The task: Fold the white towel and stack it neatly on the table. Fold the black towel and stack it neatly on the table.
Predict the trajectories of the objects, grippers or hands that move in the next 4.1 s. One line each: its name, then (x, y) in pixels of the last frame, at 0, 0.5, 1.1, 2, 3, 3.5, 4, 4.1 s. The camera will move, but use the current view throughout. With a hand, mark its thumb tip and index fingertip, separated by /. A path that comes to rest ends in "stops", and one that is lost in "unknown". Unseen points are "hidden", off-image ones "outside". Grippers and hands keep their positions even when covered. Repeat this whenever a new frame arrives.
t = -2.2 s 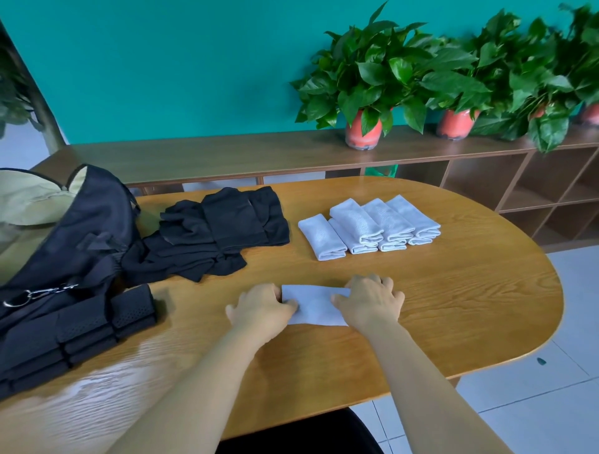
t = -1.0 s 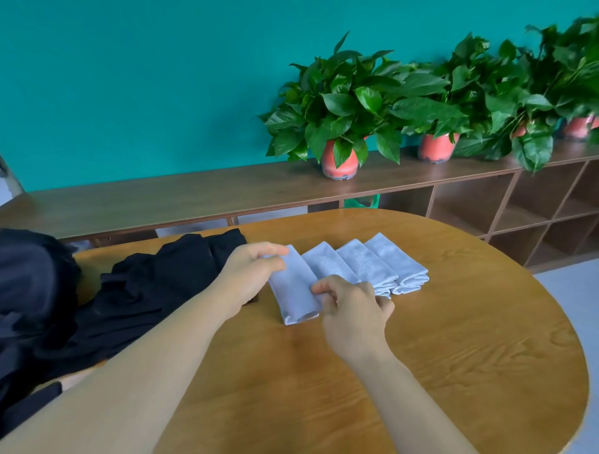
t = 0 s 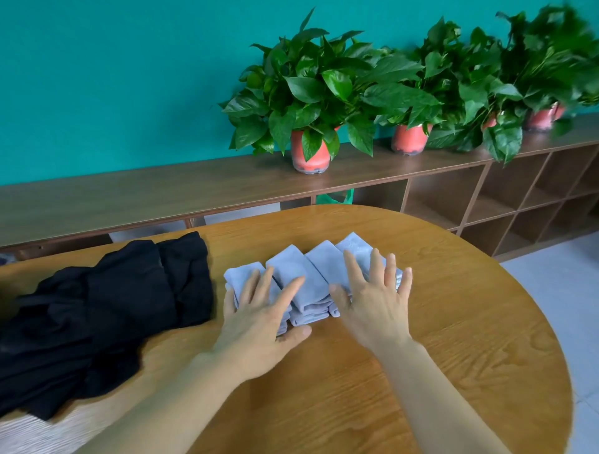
black towel: (131, 288) (131, 288) (131, 288) (131, 288) (154, 385) outside outside outside
left hand: (311, 325)/(300, 274) (290, 303)/(297, 269) (231, 375)/(228, 310) (98, 341)/(95, 297) outside/(120, 410) outside (207, 436)/(174, 341) outside/(182, 346)
right hand: (333, 284)/(347, 262) (317, 278)/(333, 254) (246, 325)/(268, 285) (146, 311)/(169, 283) (176, 411)/(187, 429) outside (191, 395)/(196, 340) (187, 400)/(192, 346)

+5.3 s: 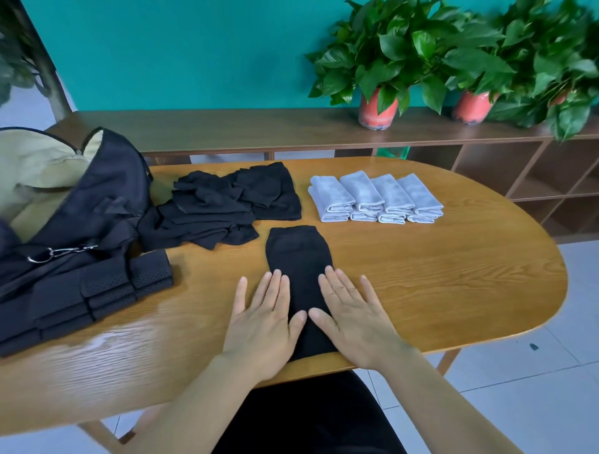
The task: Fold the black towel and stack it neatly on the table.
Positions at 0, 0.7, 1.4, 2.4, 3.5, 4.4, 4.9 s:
black towel: (302, 288) (303, 290) (305, 273) (305, 270) (306, 274) (316, 272) (302, 263)
left hand: (301, 305)/(284, 266) (313, 364)/(309, 333) (293, 295)/(281, 310) (278, 287)/(283, 287) (293, 290)/(285, 264) (298, 268)/(293, 252) (327, 274)/(317, 250)
right hand: (313, 309)/(321, 270) (326, 323)/(321, 289) (327, 302)/(332, 311) (347, 276)/(342, 281) (336, 287)/(340, 260) (321, 303)/(314, 291) (326, 259)/(316, 248)

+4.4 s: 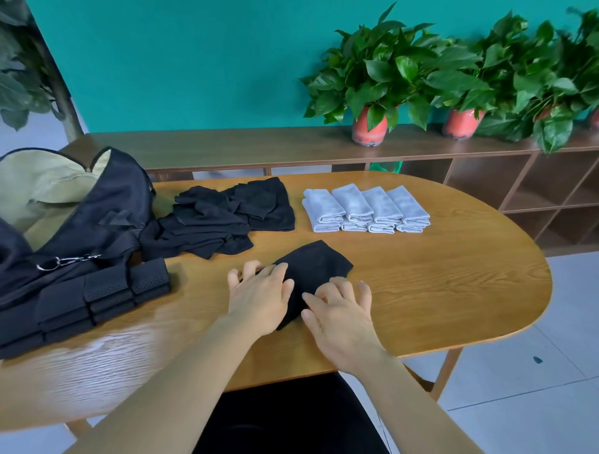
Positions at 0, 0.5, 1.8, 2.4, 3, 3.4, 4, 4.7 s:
black towel: (304, 278) (292, 271) (301, 279) (303, 285) (302, 268) (301, 270) (301, 270) (301, 275)
left hand: (288, 275)/(284, 260) (316, 280)/(307, 257) (285, 290)/(281, 262) (292, 332)/(293, 310) (284, 267)/(268, 288) (283, 263)/(273, 281) (271, 277)/(282, 272) (279, 308)/(284, 288)
right hand: (308, 306)/(304, 297) (316, 266)/(307, 256) (321, 294)/(320, 285) (317, 323)/(314, 296) (319, 278)/(325, 287) (319, 269)/(329, 276) (336, 272)/(333, 278) (308, 300)/(322, 285)

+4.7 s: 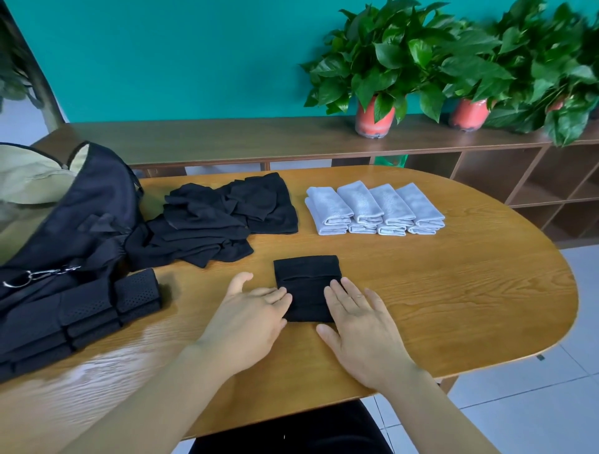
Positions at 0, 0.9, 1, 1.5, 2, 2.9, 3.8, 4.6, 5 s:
black towel: (308, 287) (313, 277) (312, 278) (313, 279) (313, 280) (429, 268) (433, 246) (428, 244) (428, 244)
left hand: (285, 325)/(289, 301) (292, 263)/(287, 275) (291, 262)/(287, 273) (280, 264)/(286, 273) (300, 301)/(293, 288) (413, 265)/(417, 243) (413, 242)/(419, 223) (271, 237)/(281, 214) (230, 237)/(233, 216)
right hand: (318, 317)/(331, 297) (333, 264)/(331, 267) (332, 262)/(330, 263) (346, 260)/(343, 268) (330, 290)/(320, 264) (434, 300)/(434, 291) (433, 270)/(434, 262) (312, 247)/(307, 242) (254, 217)/(260, 210)

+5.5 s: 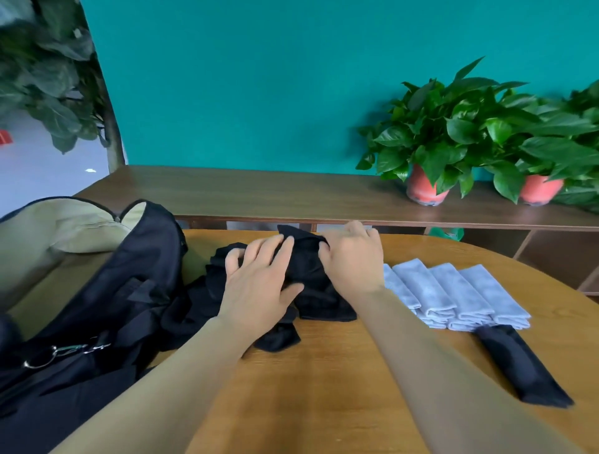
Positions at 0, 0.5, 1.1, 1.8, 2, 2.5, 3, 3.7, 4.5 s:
black towel: (305, 257) (343, 267) (340, 439) outside outside (359, 446) outside outside (357, 434)
left hand: (297, 285)/(286, 241) (322, 237)/(337, 227) outside (349, 432)/(335, 373) (368, 439)/(339, 367) (349, 420)/(324, 356) outside/(339, 423) outside outside
right hand: (331, 254)/(332, 260) (404, 253)/(398, 258) outside (333, 401)/(336, 353) (359, 402)/(363, 353) (373, 387)/(382, 343) outside/(380, 409) outside outside

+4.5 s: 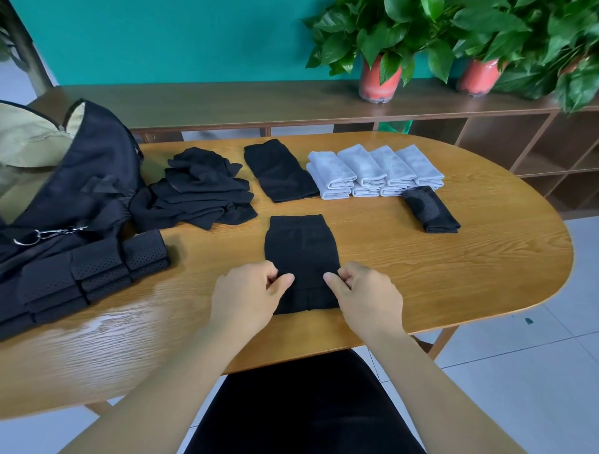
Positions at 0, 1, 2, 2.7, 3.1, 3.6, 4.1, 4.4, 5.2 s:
black towel: (302, 265) (302, 264) (308, 263) (327, 255) (318, 252) (319, 257) (317, 244) stops
left hand: (290, 270)/(271, 291) (300, 318)/(282, 297) (337, 269)/(322, 247) (309, 266)/(325, 248) (306, 267)/(300, 246) (321, 314)/(316, 296) (306, 267)/(291, 280) (297, 240)/(279, 264) (281, 241)/(277, 243)
right hand: (328, 269)/(339, 284) (319, 308)/(322, 266) (343, 253)/(338, 254) (359, 251)/(358, 252) (363, 260)/(357, 264) (341, 292)/(340, 273) (341, 279)/(336, 263) (333, 245)/(350, 261) (351, 245)/(352, 249)

